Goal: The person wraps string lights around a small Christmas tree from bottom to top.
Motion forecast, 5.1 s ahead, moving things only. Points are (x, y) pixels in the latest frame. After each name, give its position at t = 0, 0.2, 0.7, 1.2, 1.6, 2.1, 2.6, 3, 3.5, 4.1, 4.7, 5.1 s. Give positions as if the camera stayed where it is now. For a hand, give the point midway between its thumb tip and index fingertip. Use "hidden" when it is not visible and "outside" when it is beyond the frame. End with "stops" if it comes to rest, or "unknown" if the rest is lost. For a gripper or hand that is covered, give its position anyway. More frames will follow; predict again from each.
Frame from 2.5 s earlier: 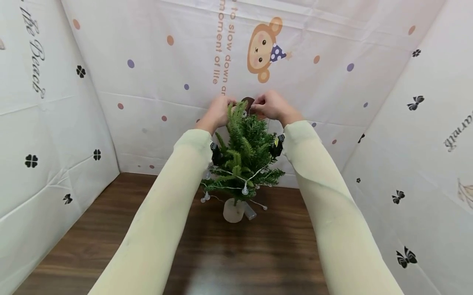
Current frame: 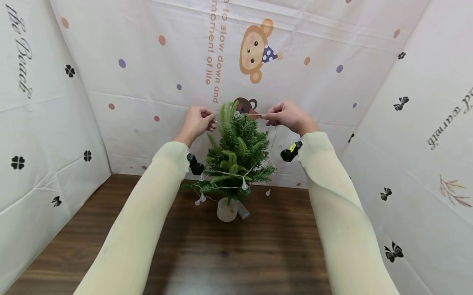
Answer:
left hand: (216, 115) (216, 120) (213, 113) (239, 92) (227, 88) (225, 88) (224, 90) (226, 90) (230, 93) (217, 92) (211, 97) (212, 88)
right hand: (266, 118) (266, 112) (250, 94) (239, 90) (254, 101) (258, 100) (256, 98) (254, 96) (256, 98) (258, 98) (260, 90) (257, 89)

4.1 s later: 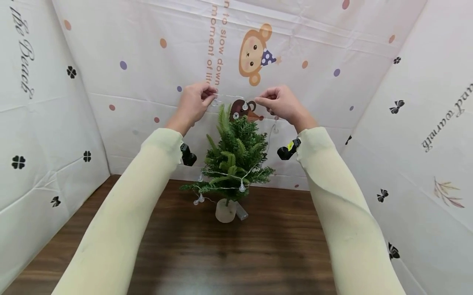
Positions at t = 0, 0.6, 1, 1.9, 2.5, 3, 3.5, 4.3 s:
white globe string lights: (242, 177) (242, 177) (241, 177) (242, 177) (242, 178) (241, 164) (243, 168) (242, 168)
left hand: (217, 94) (210, 98) (211, 90) (228, 94) (207, 111) (216, 143) (231, 152) (238, 153)
right hand: (257, 100) (259, 93) (256, 92) (254, 92) (262, 101) (281, 141) (297, 153) (303, 139)

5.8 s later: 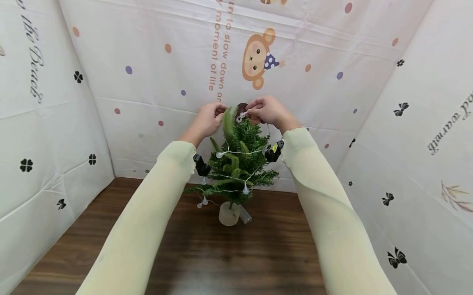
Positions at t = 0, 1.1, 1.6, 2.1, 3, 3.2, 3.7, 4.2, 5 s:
left hand: (227, 110) (242, 114) (241, 116) (236, 107) (228, 109) (224, 108) (224, 103) (226, 97) (210, 106)
right hand: (249, 108) (244, 109) (244, 108) (245, 108) (247, 108) (247, 107) (250, 111) (249, 112) (253, 122)

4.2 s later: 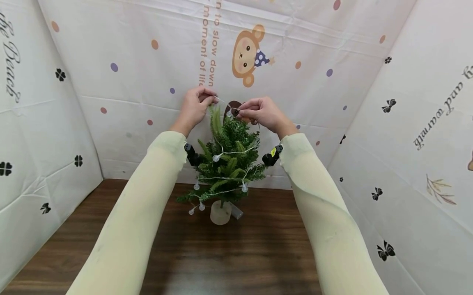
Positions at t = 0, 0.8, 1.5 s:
left hand: (216, 95) (199, 104) (229, 100)
right hand: (240, 111) (244, 120) (247, 119)

